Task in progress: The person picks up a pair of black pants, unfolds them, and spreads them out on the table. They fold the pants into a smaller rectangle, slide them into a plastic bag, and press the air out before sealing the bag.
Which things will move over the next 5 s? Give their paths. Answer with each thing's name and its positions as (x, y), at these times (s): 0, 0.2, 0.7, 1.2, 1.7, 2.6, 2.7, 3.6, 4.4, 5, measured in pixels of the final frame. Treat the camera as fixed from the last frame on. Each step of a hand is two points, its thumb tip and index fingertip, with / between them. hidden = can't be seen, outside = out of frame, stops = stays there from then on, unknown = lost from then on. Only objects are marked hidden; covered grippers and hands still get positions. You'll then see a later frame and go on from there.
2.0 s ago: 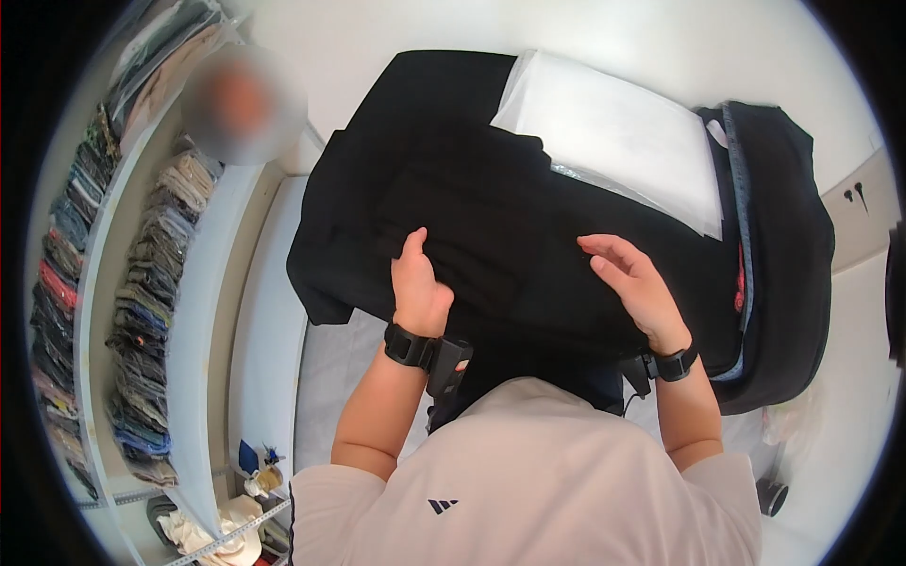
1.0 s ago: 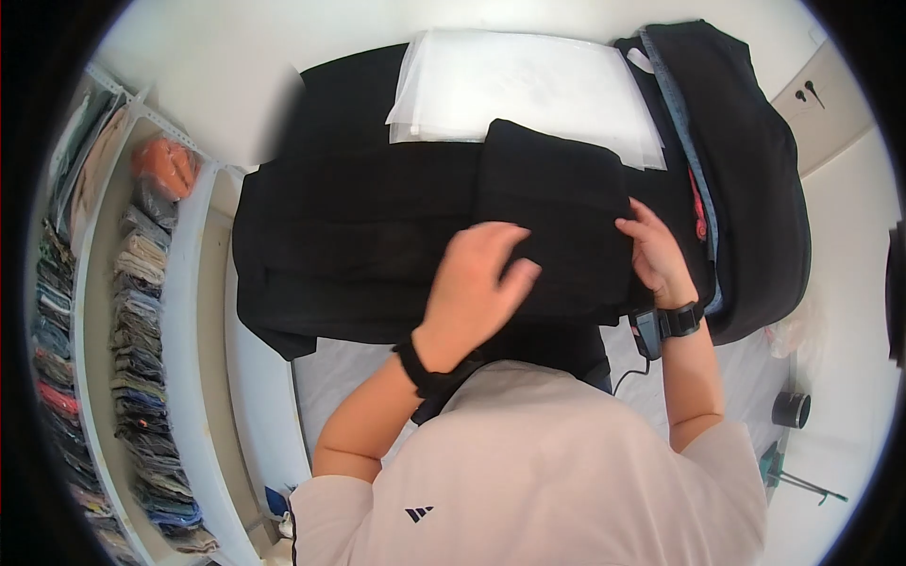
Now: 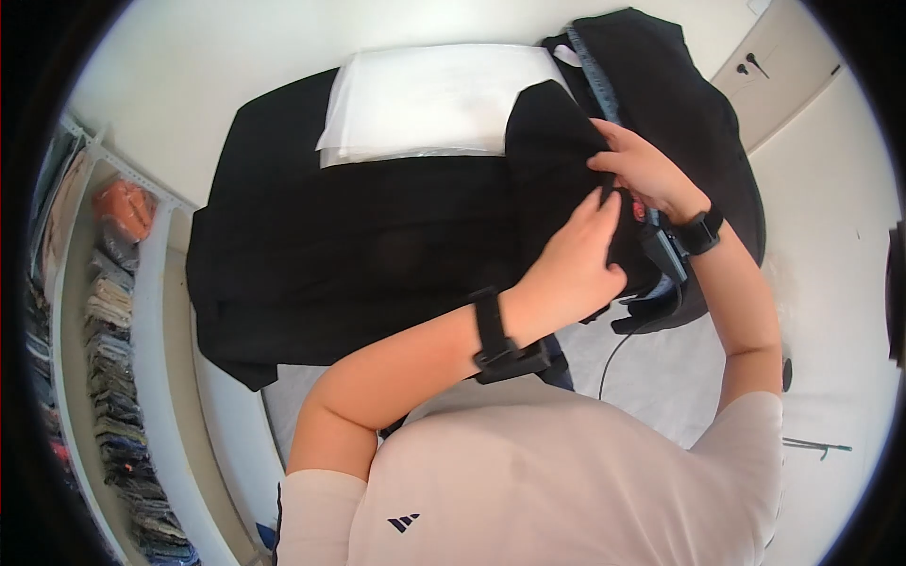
black pants: (488, 233) (524, 234) (556, 241) (506, 231) (460, 241) (489, 233) (488, 234) (485, 244) (475, 234) (472, 231)
left hand: (613, 266)/(615, 194) (670, 266)/(674, 209) (572, 233)/(577, 208) (460, 298)/(486, 263) (375, 254)/(367, 244) (377, 239)/(363, 245) stops
right hand: (591, 162)/(575, 132) (653, 178)/(641, 150) (661, 228)/(666, 188) (581, 292)/(587, 252) (604, 255)/(609, 241) (569, 297)/(569, 268) (570, 272)/(576, 240) (659, 223)/(665, 223) (631, 155)/(631, 138) (637, 165)/(649, 160)

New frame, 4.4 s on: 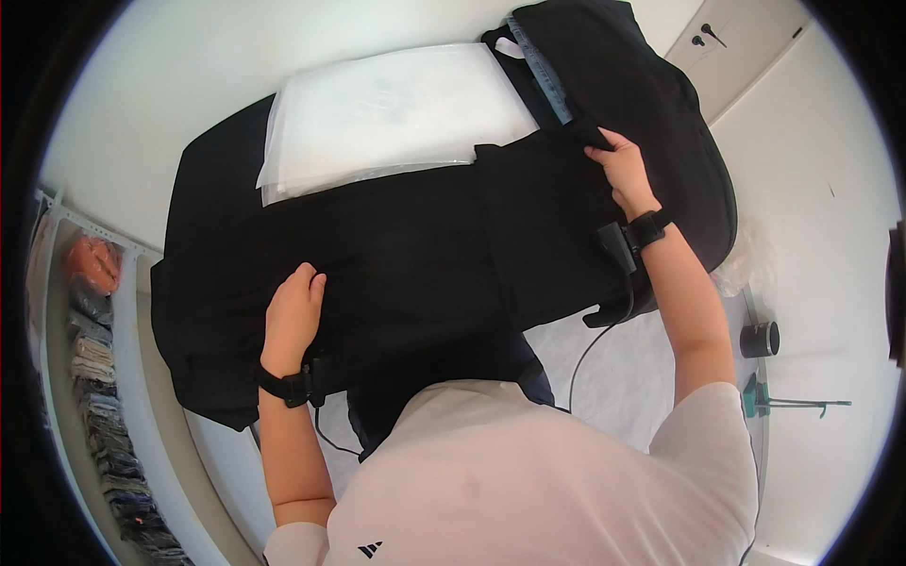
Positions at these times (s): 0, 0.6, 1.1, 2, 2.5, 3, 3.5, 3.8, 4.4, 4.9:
black pants: (425, 255) (422, 251) (433, 257) (443, 248) (525, 219) (555, 212) (540, 217) (537, 218) (535, 218) (513, 229)
left hand: (320, 276)/(310, 283) (320, 277)/(312, 286) (321, 279)/(313, 285) (327, 290)/(318, 271) (629, 263)/(637, 251) (647, 253)/(651, 248) (637, 258)/(643, 248) (623, 264)/(633, 247) (618, 260)/(625, 254) (566, 262)/(581, 253)
right hand: (583, 149)/(581, 130) (591, 159)/(604, 149) (637, 237)/(643, 213) (641, 257)/(653, 237) (645, 263)/(655, 263) (641, 265)/(651, 260) stops

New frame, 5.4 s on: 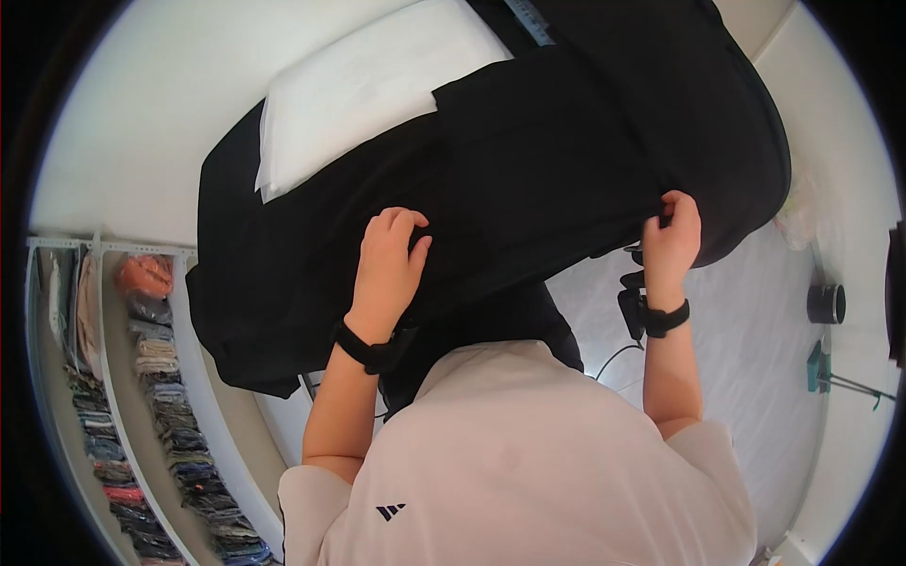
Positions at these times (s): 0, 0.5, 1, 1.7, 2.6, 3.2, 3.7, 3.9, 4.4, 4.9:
black pants: (446, 212) (441, 213) (451, 179) (472, 178) (336, 255) (337, 244) (351, 246) (346, 245) (303, 272) (287, 286)
left hand: (425, 240)/(422, 225) (408, 261)/(413, 232) (537, 66)/(557, 56) (523, 53)/(533, 46) (275, 185)/(275, 173) (302, 201)/(287, 176) (451, 280)/(471, 254) (450, 277)/(466, 253) (410, 339)/(404, 293) (377, 337)/(344, 290)
right hand: (661, 216)/(666, 198) (630, 193)/(658, 195) (631, 195)/(655, 196) (626, 195)/(639, 201) (359, 323)/(339, 306) (440, 260)/(430, 235) (407, 121)/(411, 122) (394, 105)/(400, 106) (430, 148)/(439, 151) (392, 197)/(395, 188)

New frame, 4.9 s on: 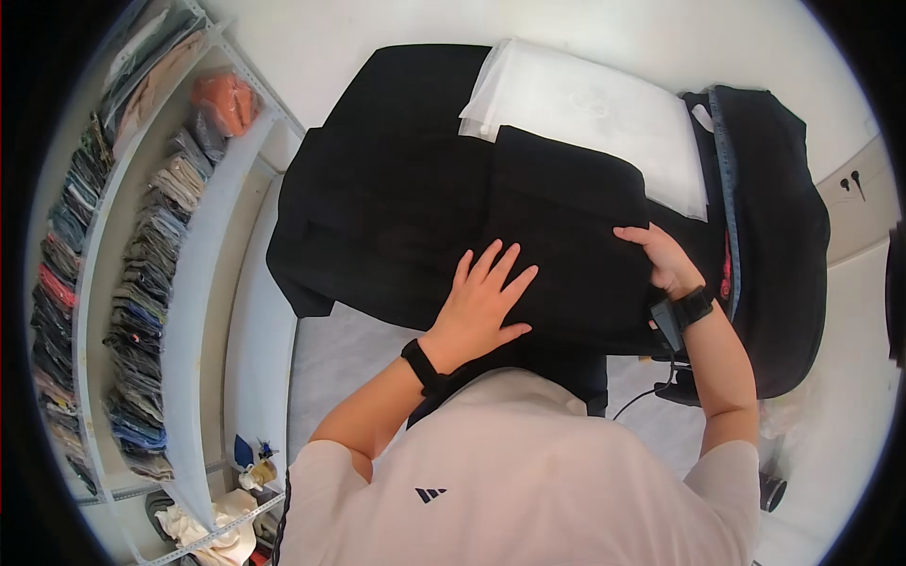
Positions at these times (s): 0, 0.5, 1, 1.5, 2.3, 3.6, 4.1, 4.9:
black pants: (481, 226) (503, 231) (575, 248) (623, 255) (627, 259) (619, 256) (645, 280) (637, 279)
left hand: (522, 327)/(536, 270) (513, 237)/(510, 210) (632, 210)/(648, 166) (753, 311)/(753, 279) (633, 196)/(631, 183) (651, 174)/(645, 150) (722, 225)/(729, 219) (712, 225)/(723, 217)
right hand: (616, 230)/(607, 221) (638, 258)/(650, 224) (706, 261)/(685, 239) (767, 309)/(741, 296) (646, 309)/(675, 283) (669, 325)/(685, 304) (711, 351)/(715, 350) (715, 342)/(721, 330)

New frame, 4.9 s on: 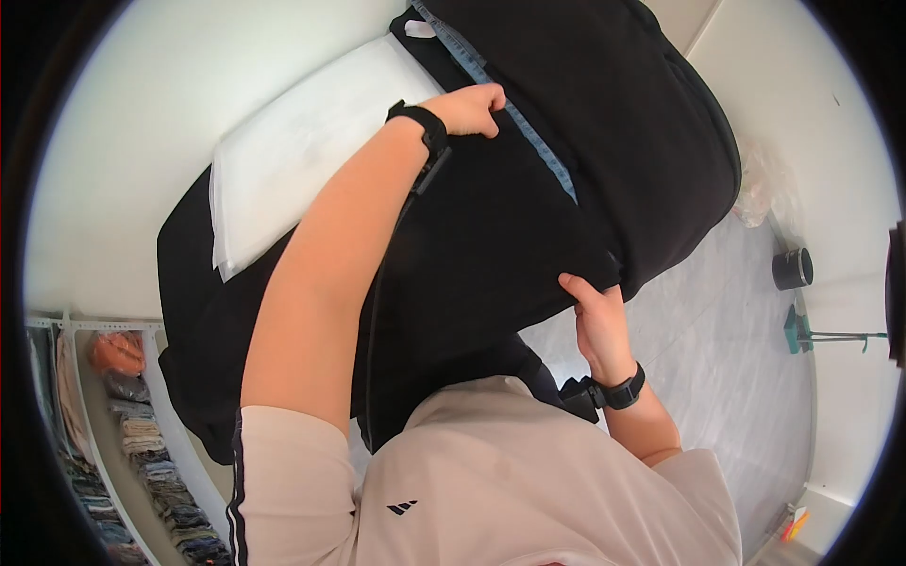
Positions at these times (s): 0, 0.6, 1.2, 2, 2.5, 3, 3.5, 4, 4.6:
black pants: (432, 276) (361, 313) (276, 349) (266, 359) (272, 351) (266, 359) (235, 386) (300, 324) (305, 318)
left hand: (486, 134)/(495, 113) (288, 119)/(302, 96) (184, 322)/(187, 296) (178, 420)/(169, 429) (189, 396)/(195, 402) (194, 396)/(179, 403) (160, 402)/(163, 396) (348, 408)/(336, 374) (275, 407)/(237, 385)
right hand: (566, 274)/(570, 249) (456, 305)/(460, 272) (321, 409)/(292, 395) (402, 310)/(392, 279) (411, 296)/(400, 282) (371, 270)/(371, 256) (397, 254)/(389, 250) (395, 257)/(390, 252) (297, 280)/(327, 239)

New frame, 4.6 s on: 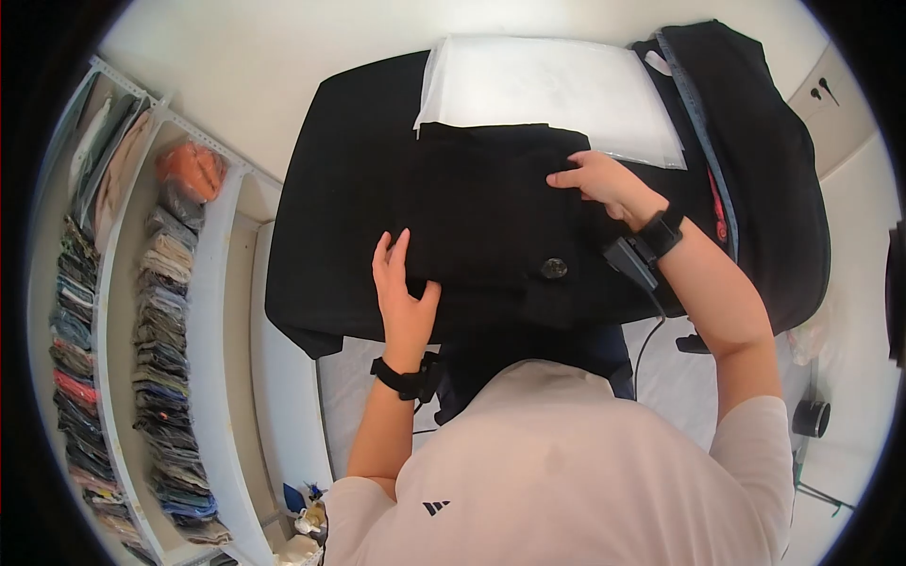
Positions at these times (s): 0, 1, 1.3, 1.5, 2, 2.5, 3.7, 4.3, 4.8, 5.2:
black pants: (495, 219) (508, 224) (502, 217) (496, 219) (499, 246) (546, 246) (682, 253) (706, 282) (742, 309) (737, 316)
clear plastic bag: (552, 91) (552, 91) (552, 91) (552, 91) (552, 91) (552, 91) (553, 95) (578, 148) (570, 161) (565, 158)
left hand: (427, 279)/(406, 234) (414, 291)/(430, 274) (414, 237)/(409, 240) (436, 224)/(425, 220) (424, 267)/(405, 250) (516, 279)/(520, 195) (425, 120)/(423, 115) (538, 223)/(567, 185) (465, 188)/(470, 177) (463, 197)/(459, 203)
right hand: (543, 178)/(562, 167) (575, 214)/(595, 198) (577, 202)/(582, 215) (564, 197)/(556, 206) (567, 245)/(554, 238) (574, 262)/(557, 235) (711, 266)/(699, 261) (755, 284)/(734, 272) (801, 314)/(783, 292) (801, 320)/(780, 298)

